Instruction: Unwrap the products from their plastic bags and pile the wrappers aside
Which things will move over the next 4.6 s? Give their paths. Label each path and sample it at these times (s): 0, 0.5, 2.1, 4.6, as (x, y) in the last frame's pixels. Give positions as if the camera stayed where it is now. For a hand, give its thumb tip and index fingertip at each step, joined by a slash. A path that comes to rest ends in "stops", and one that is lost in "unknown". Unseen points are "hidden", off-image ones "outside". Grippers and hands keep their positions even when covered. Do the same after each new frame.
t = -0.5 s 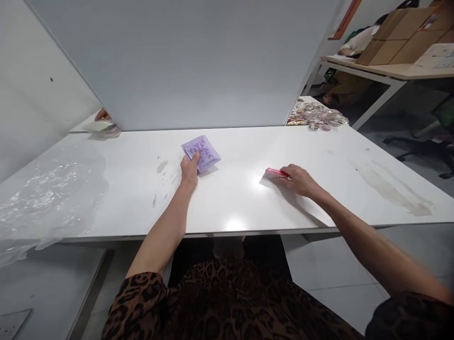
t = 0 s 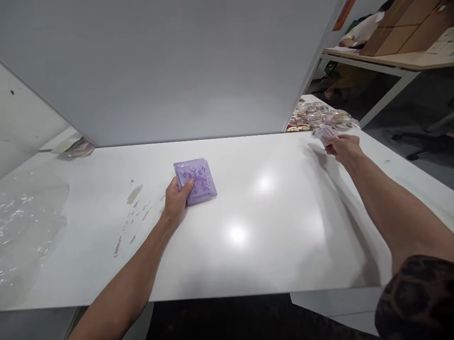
purple sachets: (196, 181) (198, 174) (295, 121) hidden
left hand: (197, 178)/(192, 177) (199, 180)/(194, 178) (216, 193)/(215, 188) (81, 153)/(73, 155)
right hand: (322, 138)/(328, 138) (292, 130)/(293, 128) (303, 116)/(298, 117) (238, 303)/(215, 280)

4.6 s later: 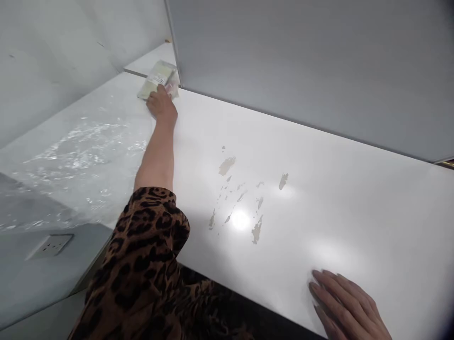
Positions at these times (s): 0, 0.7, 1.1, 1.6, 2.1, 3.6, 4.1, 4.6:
silver foil pouches: (157, 80) (324, 174) (401, 209) (397, 178) (416, 172) (363, 209) (383, 178) (360, 183)
small red and white packets: (171, 90) (325, 197) (400, 243) stops
large clear plastic bag: (157, 80) (317, 171) (384, 202) (379, 174) (382, 159) (313, 247) (313, 235) (397, 253)
small clear plastic bag: (171, 90) (326, 198) (397, 248) stops
left hand: (171, 89)/(160, 89) (293, 191)/(287, 171) (343, 187)/(317, 176) (351, 194)/(321, 157) (358, 174)/(345, 165) unknown
right hand: (324, 321)/(311, 288) (329, 279)/(310, 253) (365, 194)/(375, 186) (388, 176)/(379, 160) (362, 191)/(357, 167) (429, 169)/(407, 177) (431, 198)/(379, 192) outside

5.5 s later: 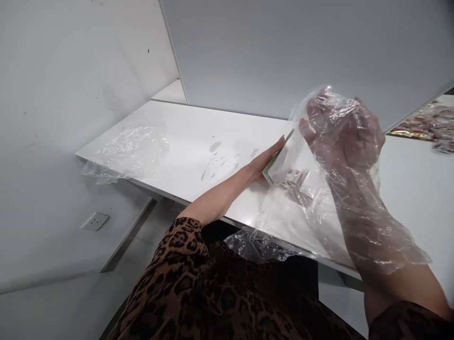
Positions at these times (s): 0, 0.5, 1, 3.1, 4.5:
silver foil pouches: (279, 159) (272, 173) (294, 167) stops
small red and white packets: (298, 183) (298, 183) (298, 183) (298, 183) (302, 169)
large clear plastic bag: (333, 179) hidden hidden (169, 134) hidden
small clear plastic bag: (298, 183) (298, 183) (298, 183) (298, 183) (327, 159)
left hand: (286, 135)/(303, 148) (269, 129)/(282, 139) (293, 148)/(287, 133) (162, 145)/(143, 128) (299, 149)/(305, 150)

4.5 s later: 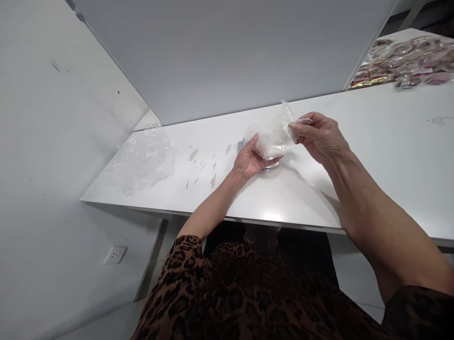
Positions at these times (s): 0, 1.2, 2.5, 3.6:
small red and white packets: (270, 151) (269, 153) (267, 144) (289, 141)
small clear plastic bag: (275, 138) (267, 161) (271, 129) (267, 131)
left hand: (259, 135)/(266, 134) (246, 134)/(277, 134) (258, 140)/(269, 131) (237, 130)/(247, 120)
right hand: (288, 126)/(299, 126) (283, 153)/(274, 140) (269, 136)/(278, 133) (284, 140)/(288, 131)

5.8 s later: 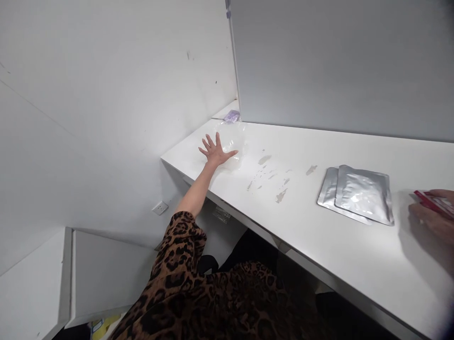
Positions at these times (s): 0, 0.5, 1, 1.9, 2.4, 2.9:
heap of clear plastic wrappers: (224, 146) (212, 144) (217, 161) (296, 233) (304, 221) (292, 202)
left hand: (237, 153)/(216, 134) (221, 152)/(217, 150) (221, 159)/(221, 155) (314, 212)/(312, 195) (286, 181)/(301, 185) (281, 203)/(285, 203)

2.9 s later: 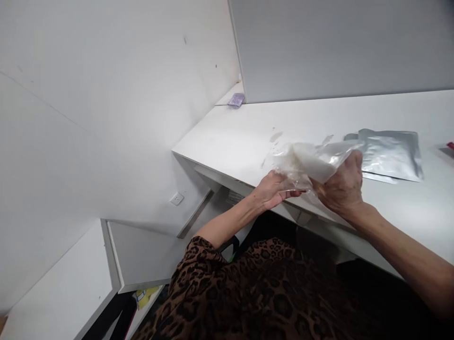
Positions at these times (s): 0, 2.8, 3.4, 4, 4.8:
small red and white packets: (450, 146) outside outside outside (449, 150)
heap of clear plastic wrappers: (309, 165) (228, 93) stops
left hand: (296, 173)/(300, 172) (364, 132)/(374, 121) (350, 150)/(367, 150) (369, 158)/(387, 158) (399, 158)/(403, 151)
right hand: (310, 166)/(315, 155) outside outside outside (433, 158)/(446, 160)

